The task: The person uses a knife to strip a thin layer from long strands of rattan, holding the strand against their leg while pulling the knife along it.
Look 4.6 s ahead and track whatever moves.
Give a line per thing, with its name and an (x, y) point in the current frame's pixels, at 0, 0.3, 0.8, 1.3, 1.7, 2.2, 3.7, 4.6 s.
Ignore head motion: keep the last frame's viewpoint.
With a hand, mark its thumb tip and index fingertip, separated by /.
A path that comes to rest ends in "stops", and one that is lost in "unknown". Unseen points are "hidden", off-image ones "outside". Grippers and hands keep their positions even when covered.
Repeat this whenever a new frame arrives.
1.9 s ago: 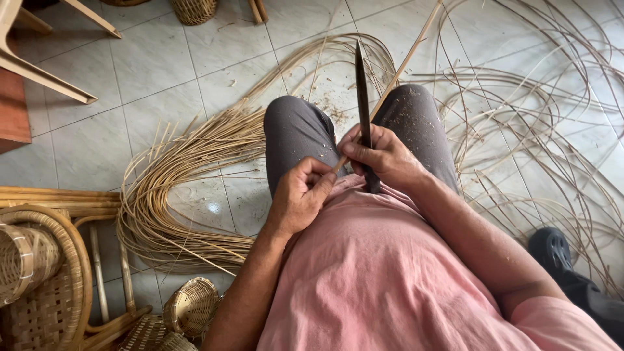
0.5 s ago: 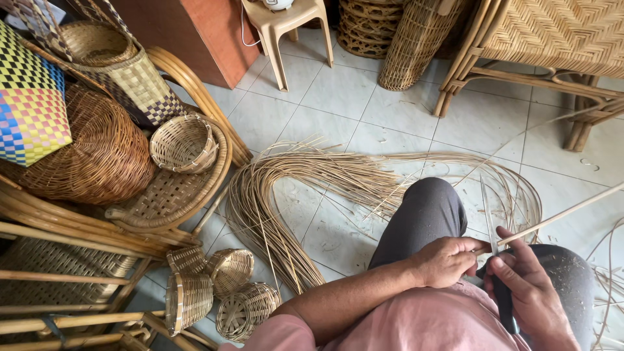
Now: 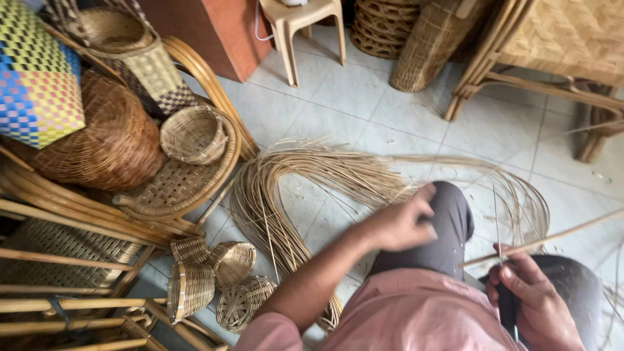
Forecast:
black-handled knife: (501, 261) (500, 257) (472, 241) (497, 258) (466, 249) (465, 259) (468, 222) (463, 233)
long rattan strand: (548, 239) (560, 228) (517, 205) (615, 217) (574, 221) (583, 215) (569, 198) (561, 214)
left hand: (431, 231)/(424, 196) (268, 114)/(221, 104) (148, 74)/(102, 79) (511, 283)/(499, 269) (483, 267)/(469, 287) (487, 272)/(477, 278) (286, 110)/(284, 107) (486, 248)/(469, 260)
right hand: (504, 273)/(500, 256) (499, 262)/(495, 243) (474, 248)/(466, 226) (495, 268)/(492, 246) (473, 274)/(481, 239) (471, 282)/(469, 250) (471, 243)/(472, 211) (470, 263)/(480, 226)

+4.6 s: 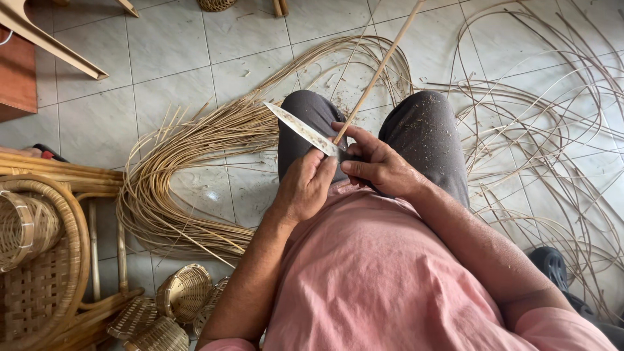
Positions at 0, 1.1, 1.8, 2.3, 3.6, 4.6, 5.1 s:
black-handled knife: (322, 144) (314, 153) (316, 153) (321, 151) (329, 162) (377, 163) (400, 158)
long rattan strand: (377, 74) (365, 75) (382, 31) (361, 66) (398, 86) (381, 89) (423, 81)
left hand: (338, 151)/(336, 168) (323, 163)/(319, 182) (321, 165)/(324, 171) (332, 162)/(330, 166) (329, 164)/(342, 170) (326, 172)/(341, 165) (346, 173)/(357, 167)
right hand: (341, 167)/(332, 126) (333, 170)/(329, 143) (338, 172)/(331, 147) (343, 170)/(332, 148) (351, 176)/(339, 156) (379, 169)/(365, 134) (398, 149)/(381, 128)

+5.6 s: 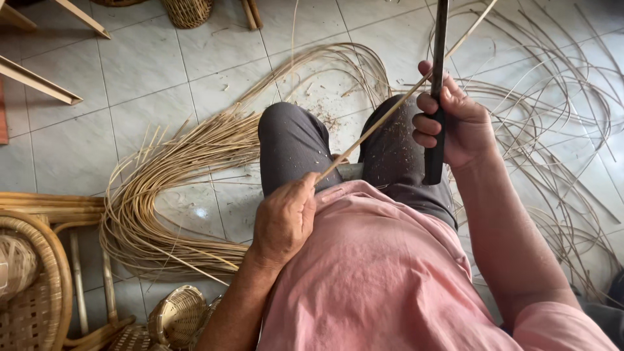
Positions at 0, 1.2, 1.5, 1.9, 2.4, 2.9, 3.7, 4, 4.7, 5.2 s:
black-handled knife: (437, 83) (401, 101) (341, 170) (360, 152) (362, 160) (359, 159) (357, 164) (357, 166) (355, 167) (358, 172)
long rattan strand: (409, 94) (373, 110) (383, 86) (371, 135) (372, 140) (373, 135) (378, 128) (377, 128) (376, 124) (384, 115)
left hand: (313, 190)/(319, 174) (299, 186)/(311, 188) (320, 186)/(333, 164) (329, 191)/(332, 182) (314, 213)/(317, 188) outside outside outside outside outside
right hand: (440, 96)/(421, 69) (402, 109)/(384, 82) (352, 170)/(334, 154) (369, 162)/(351, 149) (368, 167)/(355, 157) (367, 170)/(352, 160) (364, 173)/(351, 163) (364, 175)/(351, 165) (364, 179)/(352, 166) (364, 182)/(356, 169)

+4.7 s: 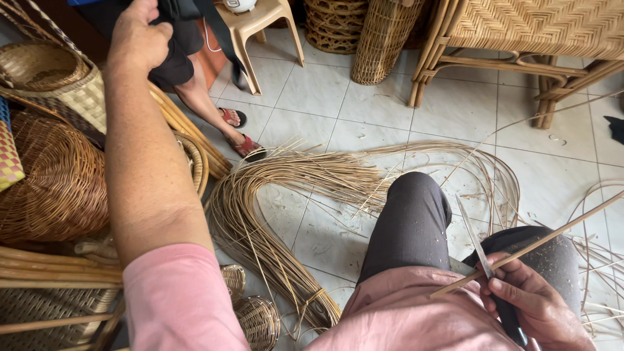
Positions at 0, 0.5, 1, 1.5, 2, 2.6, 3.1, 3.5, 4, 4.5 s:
long rattan strand: (534, 245) (547, 241) (568, 238) (572, 230) (584, 224) (582, 228) (583, 230) (585, 227) (576, 232) (571, 231)
left hand: (165, 28)/(159, 3) (216, 38)/(196, 5) (267, 17)/outside (274, 34)/outside (280, 17)/outside (318, 61)/(320, 43) (353, 150)/(357, 131) (343, 152)/(345, 131) (284, 47)/(278, 17) (246, 55)/(238, 35)

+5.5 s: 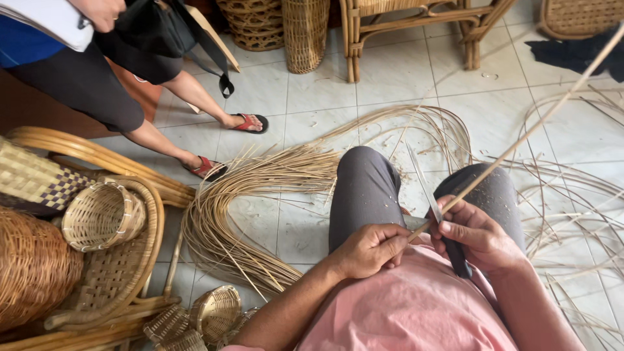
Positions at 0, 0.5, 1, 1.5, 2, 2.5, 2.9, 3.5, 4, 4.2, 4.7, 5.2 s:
black-handled knife: (436, 212) (409, 215) (426, 229) (473, 202) (423, 230) (423, 232) (423, 233) (423, 232) (422, 232) (422, 231) (425, 233) (449, 220)
long rattan strand: (522, 140) (452, 134) (479, 136) (508, 127) (525, 125) (521, 122) (522, 122) (518, 119) (521, 118) (522, 119) (523, 120) (474, 152)
left hand: (407, 241)/(418, 247) (400, 215)/(400, 227) (401, 232)/(406, 235) (406, 241)/(407, 246) (409, 241)/(415, 242) (409, 242)/(412, 246) (411, 242)/(412, 245) (410, 243)/(413, 245) (410, 242)/(412, 247) (409, 242)/(411, 246) (411, 241)/(413, 245) (408, 236)/(415, 236)
right hand: (441, 229)/(437, 213) (420, 235)/(405, 208) (435, 224)/(425, 207) (465, 204)/(449, 185) (432, 245)/(421, 234) (432, 246)/(419, 235) (431, 247)/(420, 235) (430, 246)/(418, 235) (431, 247)/(420, 235) (431, 246)/(420, 235) (430, 244)/(419, 234) (443, 225)/(436, 207)

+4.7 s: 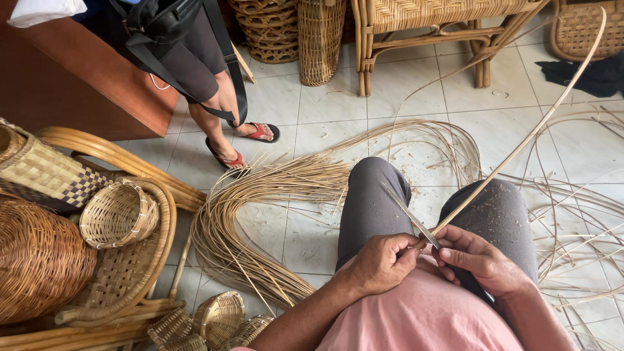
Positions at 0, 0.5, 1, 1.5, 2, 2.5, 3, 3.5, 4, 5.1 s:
black-handled knife: (434, 242) (458, 230) (434, 219) (439, 236) (451, 219) (453, 226) (417, 231) (492, 211) (471, 231) (436, 233)
long rattan strand: (532, 134) (485, 163) (496, 160) (507, 153) (518, 136) (533, 123) (495, 150) (504, 170) (535, 158) (529, 159)
right hand: (440, 253)/(428, 243) (453, 235)/(445, 216) (451, 236)/(442, 218) (455, 230)/(451, 209) (459, 226)/(449, 209) (455, 230)/(442, 214) (433, 250)/(419, 226) (477, 213)/(468, 193) (475, 223)/(465, 203) (437, 254)/(432, 237)

